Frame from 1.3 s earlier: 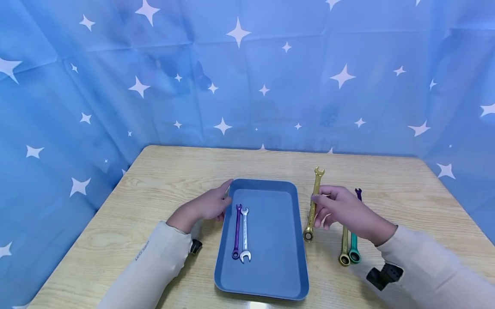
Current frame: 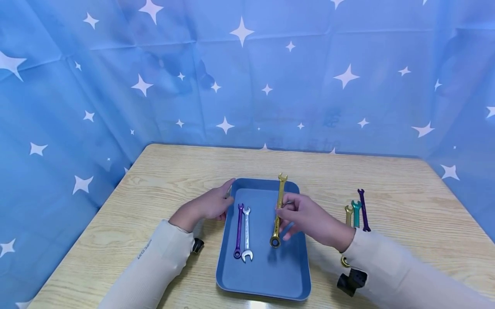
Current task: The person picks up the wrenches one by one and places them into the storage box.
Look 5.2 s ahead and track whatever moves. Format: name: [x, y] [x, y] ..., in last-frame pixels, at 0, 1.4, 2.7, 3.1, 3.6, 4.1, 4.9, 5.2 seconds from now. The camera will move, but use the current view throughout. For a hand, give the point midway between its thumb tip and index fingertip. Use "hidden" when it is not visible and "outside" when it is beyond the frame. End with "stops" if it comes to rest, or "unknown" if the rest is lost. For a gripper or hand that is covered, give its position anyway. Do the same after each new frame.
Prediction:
gold ratchet wrench: [279, 210] [261, 227] [262, 236] [261, 237] [262, 238] [259, 238] [252, 239] [252, 239]
right hand: [287, 214] [266, 231] [266, 238] [265, 238] [266, 239] [266, 238] [260, 241] [257, 238]

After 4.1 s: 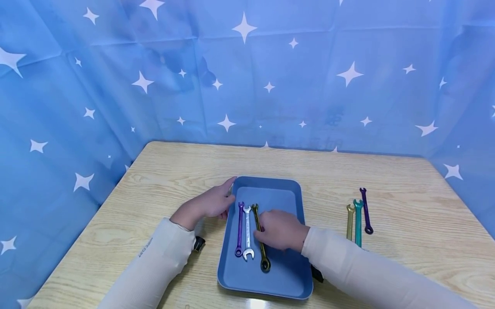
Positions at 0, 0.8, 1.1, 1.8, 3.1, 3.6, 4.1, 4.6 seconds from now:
right hand: [267, 237] [261, 240] [258, 237] [297, 220] [360, 218] [360, 228] [357, 230] [352, 227]

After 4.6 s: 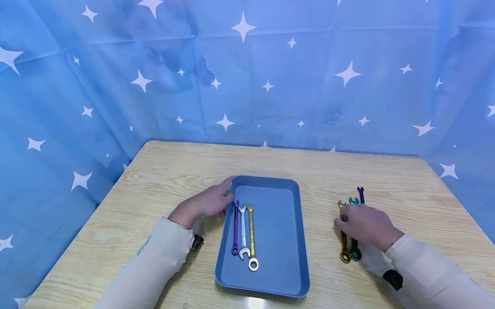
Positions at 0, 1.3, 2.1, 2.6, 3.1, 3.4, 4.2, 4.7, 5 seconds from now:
gold ratchet wrench: [343, 231] [342, 230] [342, 229] [334, 214] [328, 212] [320, 212] [296, 216] [282, 216] [275, 218]
right hand: [350, 226] [348, 224] [348, 223] [339, 210] [332, 208] [328, 209] [296, 215] [282, 218] [278, 223]

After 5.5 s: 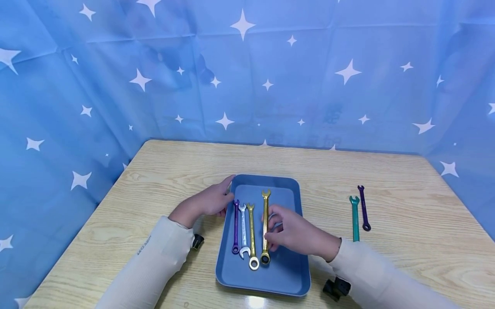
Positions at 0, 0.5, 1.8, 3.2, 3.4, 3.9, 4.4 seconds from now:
gold ratchet wrench: [265, 227] [264, 225] [261, 232] [261, 235] stops

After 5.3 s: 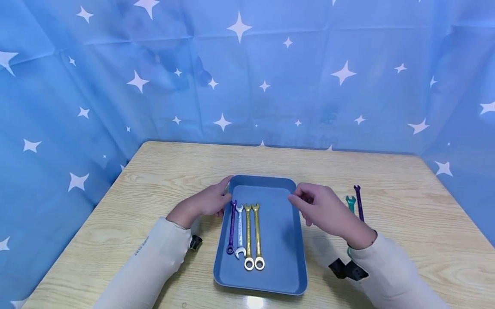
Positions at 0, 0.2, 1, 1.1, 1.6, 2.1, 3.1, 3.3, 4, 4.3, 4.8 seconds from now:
green ratchet wrench: [353, 226] [353, 226] [353, 226] [353, 226] [352, 225] [349, 225] [349, 223] [349, 223] [349, 216] [343, 208] [339, 194]
right hand: [298, 204] [304, 203] [348, 201] [352, 202] [358, 216] [356, 222] [354, 222] [354, 222] [354, 215] [351, 206] [345, 192]

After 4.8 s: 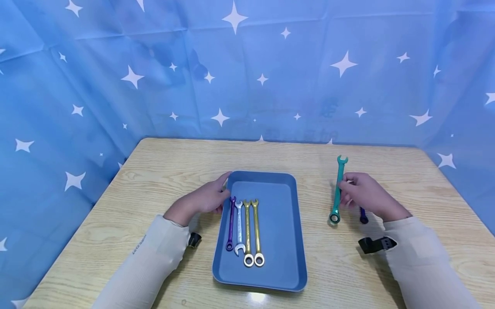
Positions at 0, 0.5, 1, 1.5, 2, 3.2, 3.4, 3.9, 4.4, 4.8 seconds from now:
green ratchet wrench: [339, 190] [331, 184] [322, 186] [309, 194] [297, 202] [278, 223] [277, 224] [271, 225] [266, 225] [266, 228]
right hand: [345, 187] [337, 183] [327, 186] [314, 193] [300, 204] [287, 220] [284, 223] [276, 222] [270, 220] [271, 225]

